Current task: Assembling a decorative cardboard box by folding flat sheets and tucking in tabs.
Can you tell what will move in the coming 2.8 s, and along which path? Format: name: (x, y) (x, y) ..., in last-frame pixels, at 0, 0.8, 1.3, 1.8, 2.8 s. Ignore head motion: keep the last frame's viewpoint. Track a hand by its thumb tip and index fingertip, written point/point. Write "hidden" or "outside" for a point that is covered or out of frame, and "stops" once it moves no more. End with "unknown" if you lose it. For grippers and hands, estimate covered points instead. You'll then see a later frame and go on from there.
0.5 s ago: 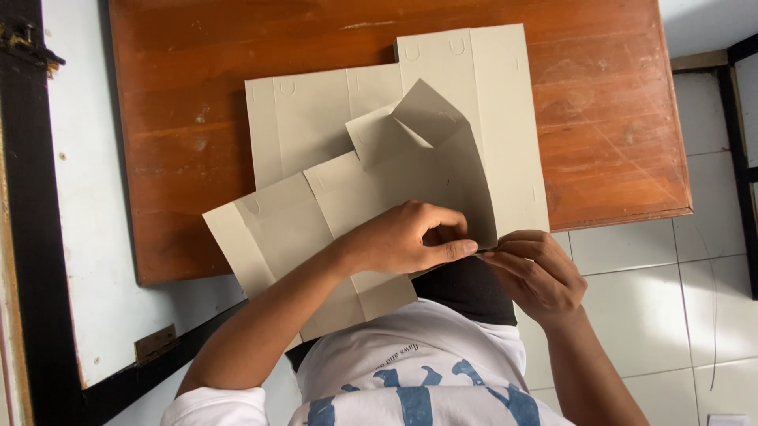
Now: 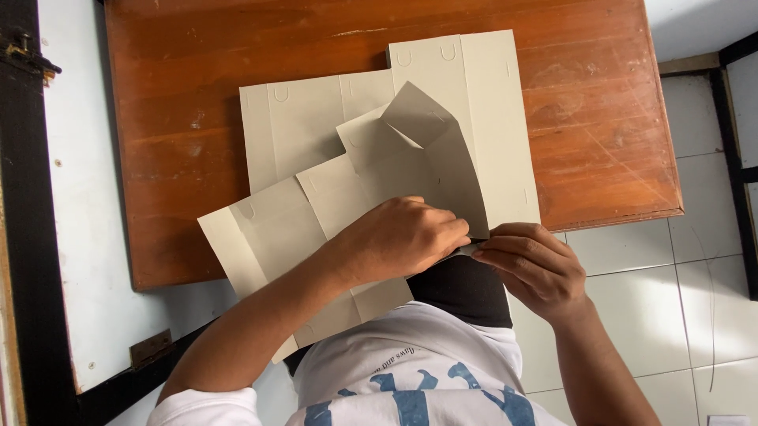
beige die-cut cardboard box sheet: (349, 213) (365, 211) (355, 195) (362, 199) (365, 180)
left hand: (456, 235)/(448, 245) (478, 226)/(462, 230) (484, 196)/(483, 206) (480, 261)/(497, 225) (379, 164)/(355, 121)
right hand: (486, 250)/(476, 257) (495, 249)/(490, 256) (483, 243)/(484, 249) (503, 276)/(515, 274) (426, 169)/(439, 109)

